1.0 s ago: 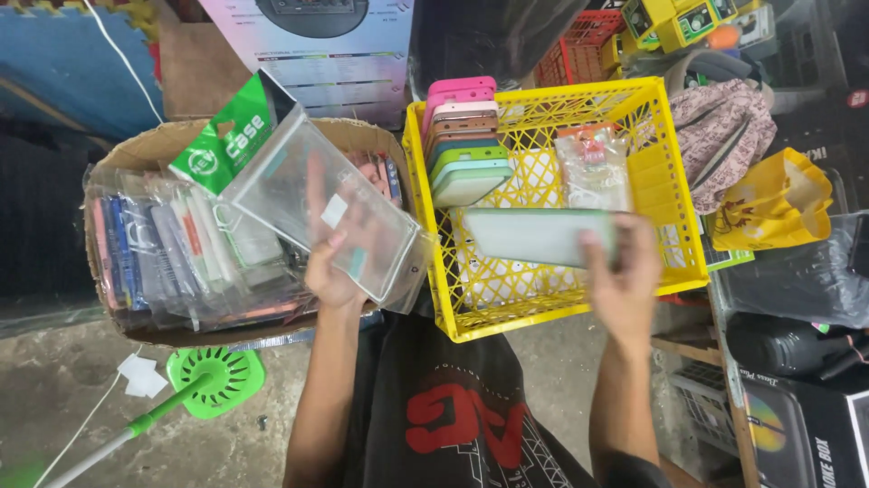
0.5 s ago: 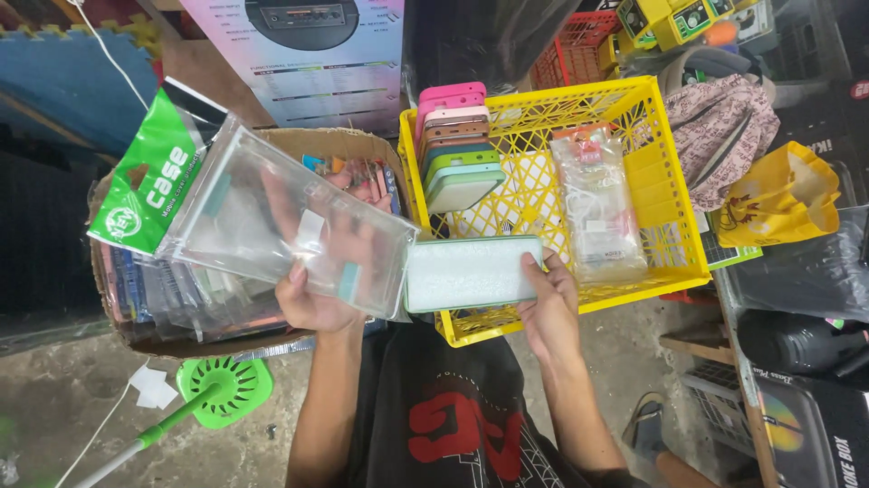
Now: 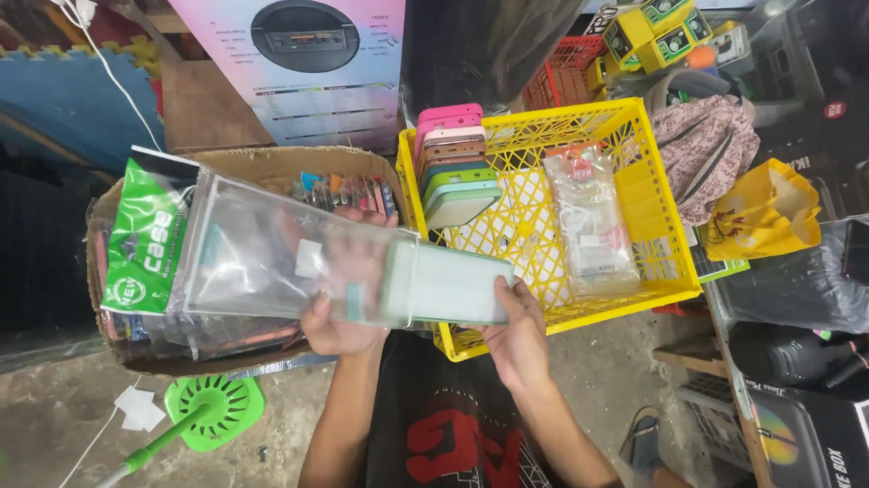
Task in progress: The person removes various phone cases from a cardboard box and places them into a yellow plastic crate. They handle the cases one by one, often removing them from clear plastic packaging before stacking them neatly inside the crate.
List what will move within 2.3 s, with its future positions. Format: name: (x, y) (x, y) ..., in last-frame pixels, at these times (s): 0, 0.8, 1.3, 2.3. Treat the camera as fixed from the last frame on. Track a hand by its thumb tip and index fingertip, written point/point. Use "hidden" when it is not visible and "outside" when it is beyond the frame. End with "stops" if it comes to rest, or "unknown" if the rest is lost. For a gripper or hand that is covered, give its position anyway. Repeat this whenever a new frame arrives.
pale green phone case: (448, 283) (389, 282) (387, 289) (260, 251)
clear plastic sleeve with green header: (261, 248) (307, 234) (359, 272) (252, 242)
left hand: (322, 300)/(291, 208) (355, 296)/(355, 221) (327, 269)/(368, 235) (267, 255)/(218, 240)
right hand: (503, 283)/(493, 274) (453, 301)/(428, 288) (423, 339)/(419, 323) (566, 233)/(583, 209)

